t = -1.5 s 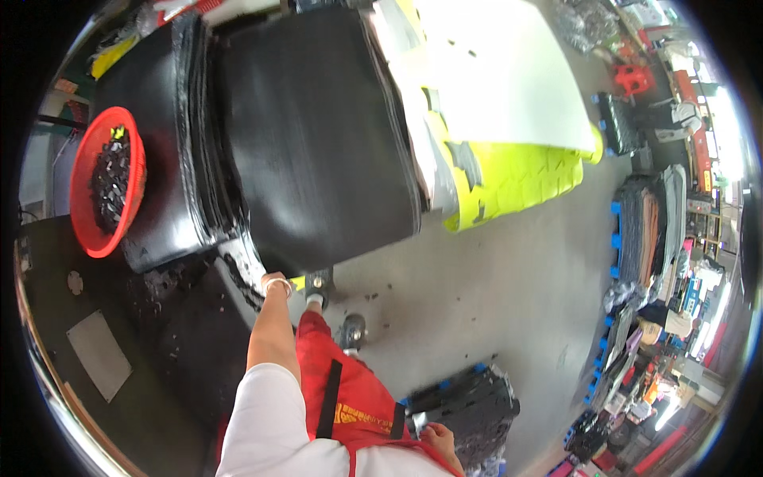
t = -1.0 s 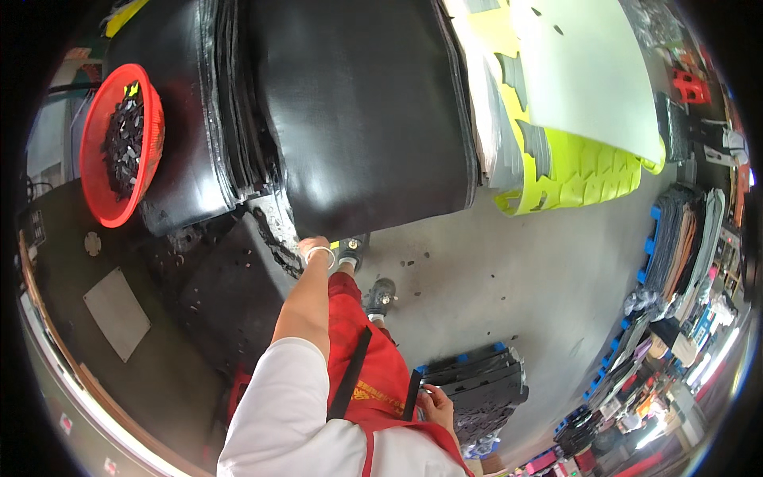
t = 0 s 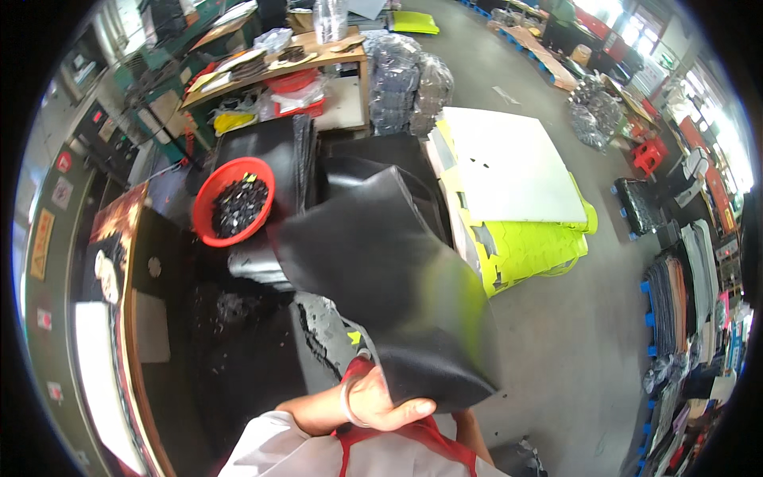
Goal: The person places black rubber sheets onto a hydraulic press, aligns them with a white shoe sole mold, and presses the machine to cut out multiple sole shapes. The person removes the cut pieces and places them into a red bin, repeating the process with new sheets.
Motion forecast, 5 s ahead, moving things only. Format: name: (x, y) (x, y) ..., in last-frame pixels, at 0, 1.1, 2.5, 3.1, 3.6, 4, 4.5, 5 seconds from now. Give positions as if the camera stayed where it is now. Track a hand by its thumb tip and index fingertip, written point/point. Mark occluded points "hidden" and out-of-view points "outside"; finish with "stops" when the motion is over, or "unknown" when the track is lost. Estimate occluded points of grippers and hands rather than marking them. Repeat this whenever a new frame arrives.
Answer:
black rubber sheet: (387, 286) (89, 358) (109, 367) (102, 365) (102, 392) (100, 389) (95, 383) (90, 388)
white sole-shaped cutting die: hidden hidden (101, 276) (93, 277) (79, 387) (101, 430) (90, 421) (90, 421)
red wooden sliding press table: hidden (253, 373) (253, 373) (253, 373) (253, 373) (253, 373) (253, 373) (142, 401)
right hand: (447, 381)/(449, 375) (132, 293)/(140, 298) (140, 296)/(122, 265) (107, 253)/(111, 263) (91, 387)/(89, 367) (129, 432)/(107, 421) (115, 408)/(104, 400) (58, 316)/(53, 287)

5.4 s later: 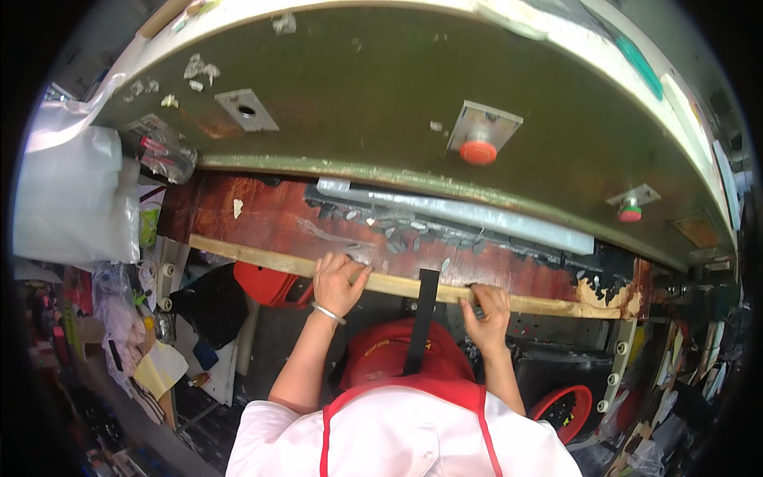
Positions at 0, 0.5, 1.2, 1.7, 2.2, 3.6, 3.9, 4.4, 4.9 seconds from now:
black rubber sheet: (459, 200) (459, 200) (470, 286) (464, 271) (475, 231) (480, 274) (454, 303) (455, 311) (468, 268)
white sole-shaped cutting die: (387, 227) (387, 227) (436, 286) (445, 248) (446, 216) (439, 244) (461, 276) (498, 300) (490, 243)
red wooden sliding press table: (411, 244) (394, 280) (388, 304) (388, 304) (407, 269) (397, 325) stops
left hand: (365, 268)/(359, 269) (340, 290)/(339, 282) (341, 333)/(345, 311) (333, 295)/(335, 272) (351, 275)/(347, 267) (380, 296)/(377, 266) (367, 335)/(368, 310) (362, 335)/(365, 310) (367, 269)/(372, 246)
right hand: (472, 297)/(475, 288) (449, 258)/(471, 235) (427, 350)/(471, 307) (426, 301)/(462, 265) (614, 195)/(653, 218) (415, 296)/(454, 256) (456, 343)/(492, 299) (472, 364)/(513, 338) (497, 260)/(544, 237)

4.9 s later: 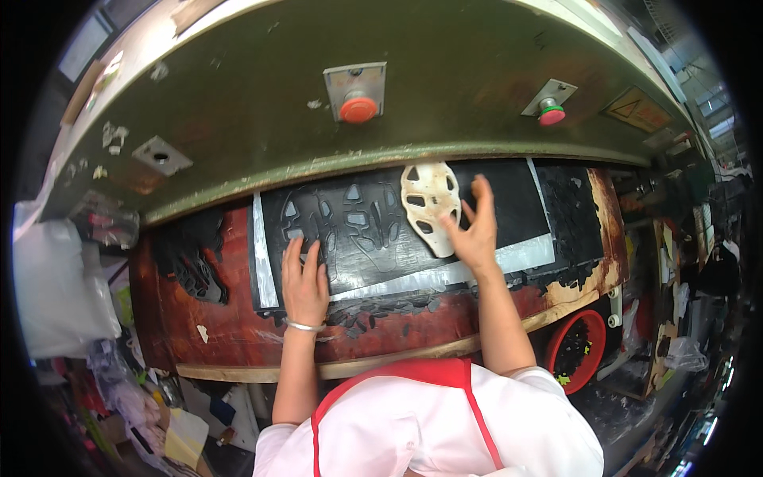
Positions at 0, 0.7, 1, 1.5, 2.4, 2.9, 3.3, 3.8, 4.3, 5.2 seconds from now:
black rubber sheet: (396, 227) (392, 174) (392, 174) (406, 242) (429, 265) (418, 262) (409, 223) (392, 185) (392, 185) (419, 244)
white sole-shaped cutting die: (430, 203) (421, 179) (418, 172) (429, 207) (588, 312) (479, 239) (475, 199) (466, 164) (466, 164) (480, 225)
red wooden sliding press table: (381, 280) (383, 248) (385, 246) (390, 285) (390, 285) (390, 285) (390, 285) (389, 258) (393, 245) (416, 294)
left hand: (320, 268)/(315, 244) (337, 273)/(334, 270) (348, 299)/(343, 297) (353, 295)/(343, 271) (342, 326)/(342, 298) (347, 328)/(345, 299) (342, 280)/(339, 253) (342, 271)/(341, 259) (349, 270)/(347, 264) (436, 314)/(440, 282)
right hand: (439, 215)/(479, 177) (489, 185)/(523, 175) (451, 278)/(451, 274) (420, 258)/(445, 208) (599, 336)/(586, 310) (474, 296)/(513, 262) (462, 241)/(502, 199) (518, 107)/(577, 111) (453, 245)/(458, 235) (467, 281)/(500, 228)

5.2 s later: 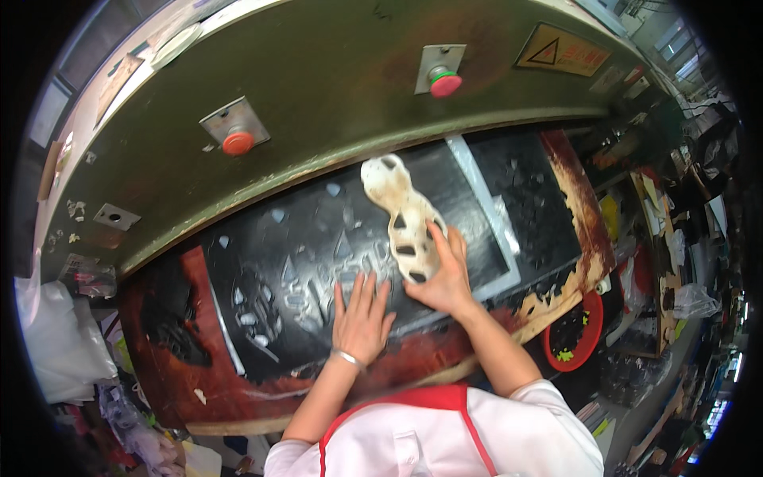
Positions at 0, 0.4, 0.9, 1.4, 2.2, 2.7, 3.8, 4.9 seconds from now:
black rubber sheet: (346, 250) (366, 279) (371, 289) (354, 277) (322, 218) (322, 218) (356, 278) (369, 278)
white sole-shaped cutting die: (407, 218) (528, 231) (452, 228) (451, 207) (432, 172) (420, 151) (541, 241) (558, 283)
red wooden sliding press table: (370, 292) (370, 292) (370, 292) (370, 292) (348, 257) (359, 245) (400, 292) (400, 292)
left hand: (387, 316)/(383, 283) (397, 385)/(404, 361) (399, 369)/(399, 358) (364, 372)/(365, 360) (308, 284)/(307, 275) (320, 296)/(312, 285) (366, 345)/(363, 317) (155, 64)/(194, 52)
right hand: (410, 278)/(431, 216) (517, 300)/(547, 242) (459, 286)/(477, 237) (459, 265)/(495, 223) (422, 100)/(482, 76) (412, 258)/(415, 244) (536, 288)/(560, 245) (430, 326)/(444, 291)

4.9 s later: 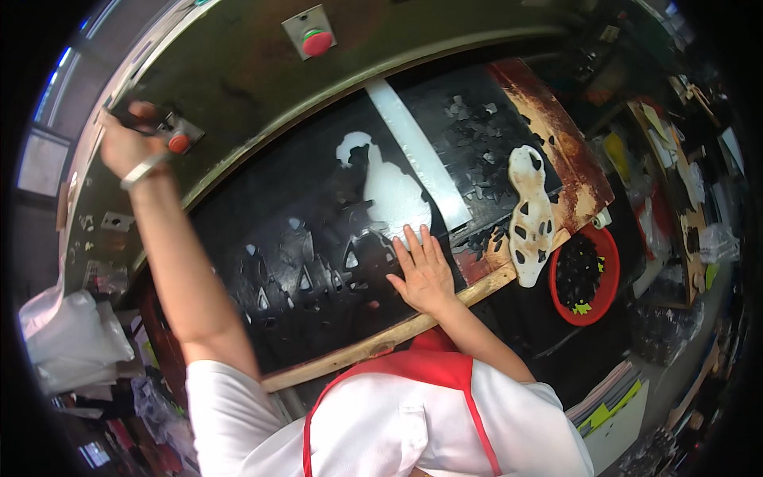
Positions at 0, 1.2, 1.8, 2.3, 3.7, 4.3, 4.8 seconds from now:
black rubber sheet: (316, 233) (320, 234) (333, 216) (314, 236) (301, 265) (287, 268) (285, 270)
bunch of black cut sole pieces: (149, 119) (203, 187) (316, 285) (310, 295) (217, 279) (254, 284) (107, 257)
left hand: (109, 116)/(130, 98) (164, 189)/(182, 179) (334, 333)/(338, 315) (326, 297)/(332, 287) (257, 322)/(255, 313) (263, 305)/(270, 298) (59, 244)/(66, 236)
right hand: (390, 276)/(394, 236) (392, 286)/(390, 297) (345, 303)/(352, 291) (359, 290)/(360, 292) (318, 328)/(325, 330) (291, 325)/(310, 336) (306, 326)/(318, 331)

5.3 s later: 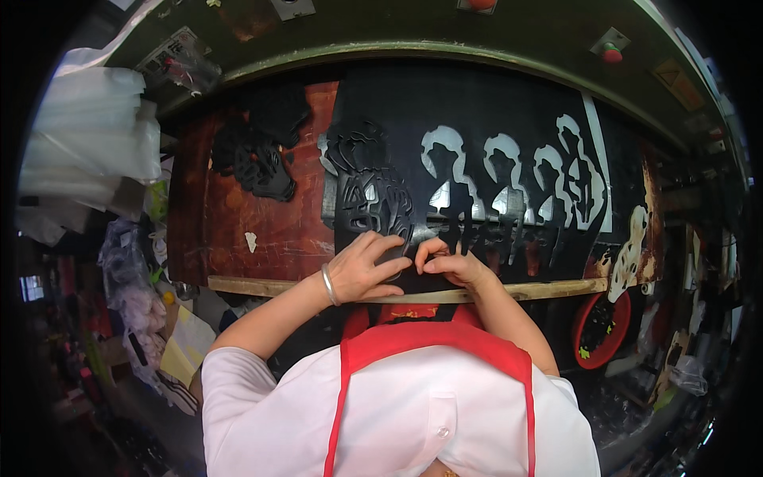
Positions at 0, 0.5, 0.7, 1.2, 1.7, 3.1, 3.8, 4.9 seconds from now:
black rubber sheet: (459, 173) (458, 174) (465, 168) (466, 165) (460, 152) (448, 164) (470, 174) (485, 139)
white sole-shaped cutting die: (628, 254) (628, 254) (628, 254) (628, 254) (628, 254) (624, 248) (632, 256) (412, 98)
bunch of black cut sole pieces: (370, 185) (362, 164) (344, 154) (150, 109) (258, 149) stops
left hand: (398, 277)/(408, 260) (375, 187)/(383, 187) (311, 117)/(320, 122) (103, 90)/(111, 80) (224, 130)/(220, 118) (316, 154)/(302, 148) (334, 178)/(318, 164) (371, 153)/(360, 142)
right hand: (421, 267)/(418, 268) (389, 241)/(397, 255) (398, 243)/(402, 253) (418, 276)/(423, 248) (486, 278)/(482, 252) (590, 269)/(621, 257) (644, 288)/(622, 251) (404, 151)/(429, 100)

